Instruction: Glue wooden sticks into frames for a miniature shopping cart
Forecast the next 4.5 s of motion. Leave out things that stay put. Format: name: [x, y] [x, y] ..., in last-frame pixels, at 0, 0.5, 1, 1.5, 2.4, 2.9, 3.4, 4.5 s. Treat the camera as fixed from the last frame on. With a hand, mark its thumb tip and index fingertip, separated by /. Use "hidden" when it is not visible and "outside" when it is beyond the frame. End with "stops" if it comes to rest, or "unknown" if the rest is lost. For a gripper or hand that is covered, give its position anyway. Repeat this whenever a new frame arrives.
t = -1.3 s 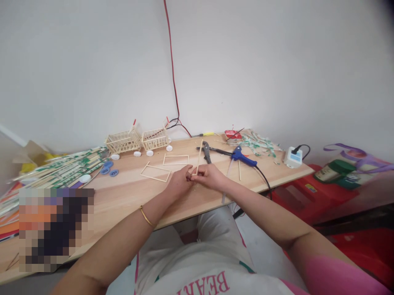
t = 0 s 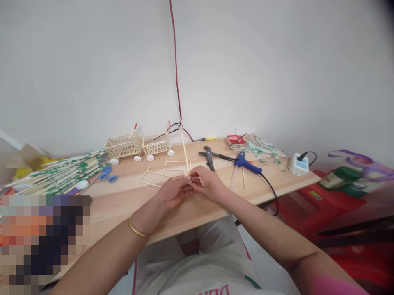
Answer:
long wooden stick: [185, 154] [191, 155] [205, 158] [191, 157] [210, 161] [194, 156] [187, 152] [212, 167]
black-handled cutting pliers: [211, 157] [211, 157] [211, 157] [211, 157] [211, 157] [211, 157] [204, 154] [202, 184]
left hand: [193, 178]/[197, 179] [197, 180]/[200, 184] [202, 187]/[205, 188] [198, 181]/[199, 183] [203, 186]/[207, 189] [195, 176]/[195, 181] [187, 171]/[188, 175] [180, 175]/[188, 168]
right hand: [194, 183]/[190, 177] [195, 187]/[195, 176] [195, 183]/[198, 185] [193, 189]/[193, 170] [195, 185]/[196, 184] [208, 171]/[213, 154] [210, 164]/[212, 151] [214, 202]/[201, 180]

